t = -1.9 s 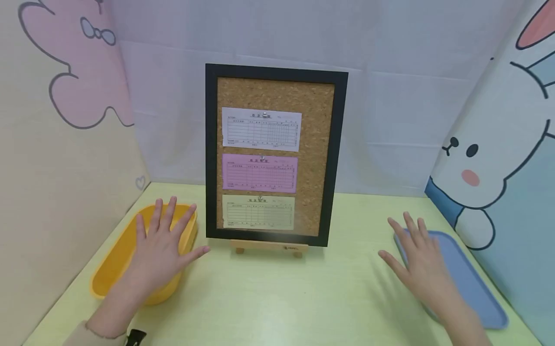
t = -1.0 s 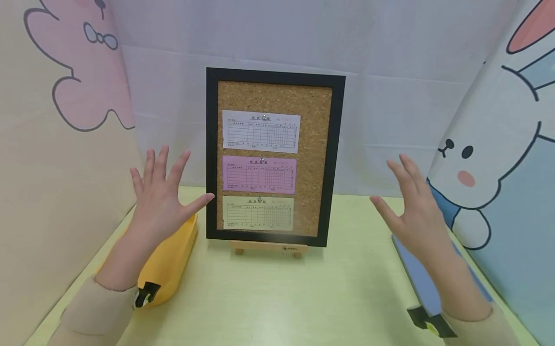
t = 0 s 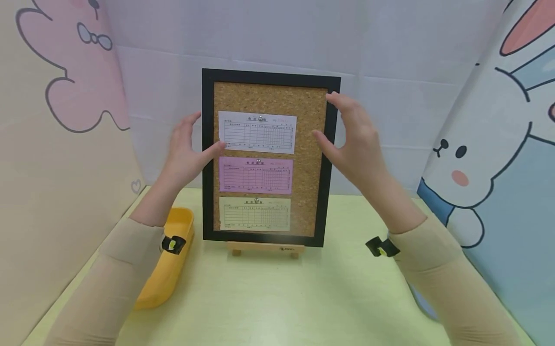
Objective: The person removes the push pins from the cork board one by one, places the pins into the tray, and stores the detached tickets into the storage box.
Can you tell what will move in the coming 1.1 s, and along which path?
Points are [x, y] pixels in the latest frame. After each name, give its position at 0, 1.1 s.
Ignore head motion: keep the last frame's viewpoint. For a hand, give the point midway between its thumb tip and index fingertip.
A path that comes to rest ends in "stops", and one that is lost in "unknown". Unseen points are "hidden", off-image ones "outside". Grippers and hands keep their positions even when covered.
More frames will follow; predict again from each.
left hand: [210, 127] [219, 113]
right hand: [320, 115] [266, 114]

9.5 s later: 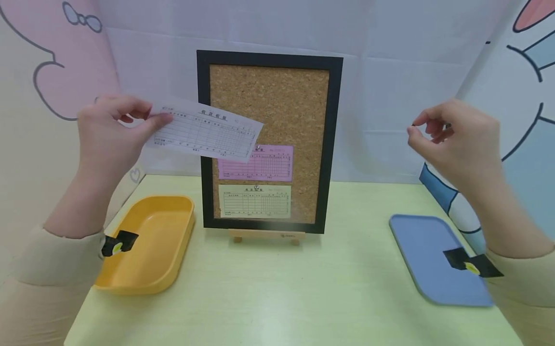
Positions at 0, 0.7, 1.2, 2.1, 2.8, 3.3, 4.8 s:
white paper ticket: [205, 130] [177, 169] [156, 189] [142, 215] [153, 232] [160, 238] [166, 249]
clear push pin: [410, 128] [441, 159] [440, 179] [434, 206] [423, 227] [423, 241] [422, 253]
left hand: [163, 115] [147, 142] [138, 162] [135, 190] [148, 209] [158, 214] [170, 203]
right hand: [415, 126] [446, 161] [442, 181] [434, 209] [424, 230] [423, 244] [427, 247]

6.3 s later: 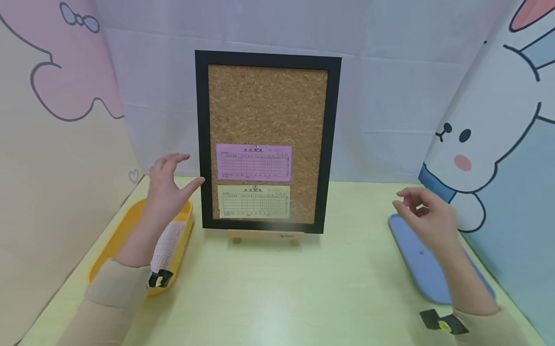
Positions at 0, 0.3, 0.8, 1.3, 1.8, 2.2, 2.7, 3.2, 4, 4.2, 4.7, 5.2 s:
right hand: [396, 200] [374, 197] [340, 193] [306, 188] [286, 163] [270, 154] [262, 151] [258, 149] stops

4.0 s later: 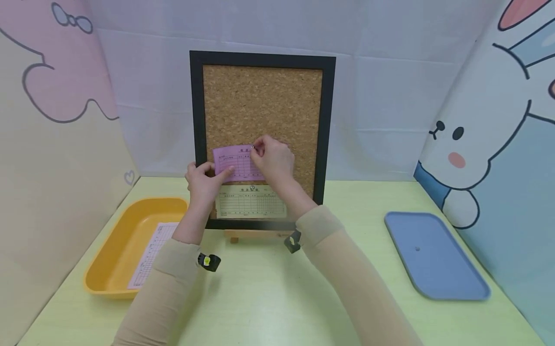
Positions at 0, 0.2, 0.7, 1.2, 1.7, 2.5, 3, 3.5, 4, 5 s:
pink paper ticket: [250, 163] [250, 163] [250, 162] [250, 163] [250, 163] [250, 163] [251, 163] [250, 163] [246, 165] [227, 163]
clear push pin: [252, 147] [252, 147] [252, 146] [252, 147] [251, 147] [251, 146] [253, 147] [263, 144] [279, 141] [334, 144]
left hand: [225, 171] [225, 171] [225, 170] [225, 171] [226, 171] [226, 170] [226, 170] [225, 171] [221, 171] [205, 168]
right hand: [253, 147] [253, 148] [253, 148] [253, 148] [252, 148] [253, 147] [254, 149] [264, 143] [281, 140] [336, 144]

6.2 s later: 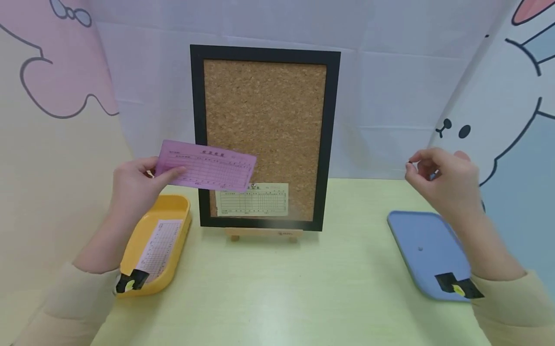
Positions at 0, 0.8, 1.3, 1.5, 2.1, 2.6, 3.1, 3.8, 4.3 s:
pink paper ticket: [206, 166] [174, 181] [164, 194] [161, 198] [156, 217] [153, 231] [152, 237] [154, 242] [155, 246]
clear push pin: [408, 163] [426, 181] [423, 201] [424, 206] [426, 217] [427, 227] [425, 236] [420, 245] [418, 246]
left hand: [178, 166] [145, 173] [139, 184] [136, 190] [136, 205] [139, 216] [143, 219] [149, 224] [154, 224]
right hand: [411, 164] [429, 183] [425, 203] [426, 208] [426, 218] [428, 229] [425, 238] [419, 247] [418, 247]

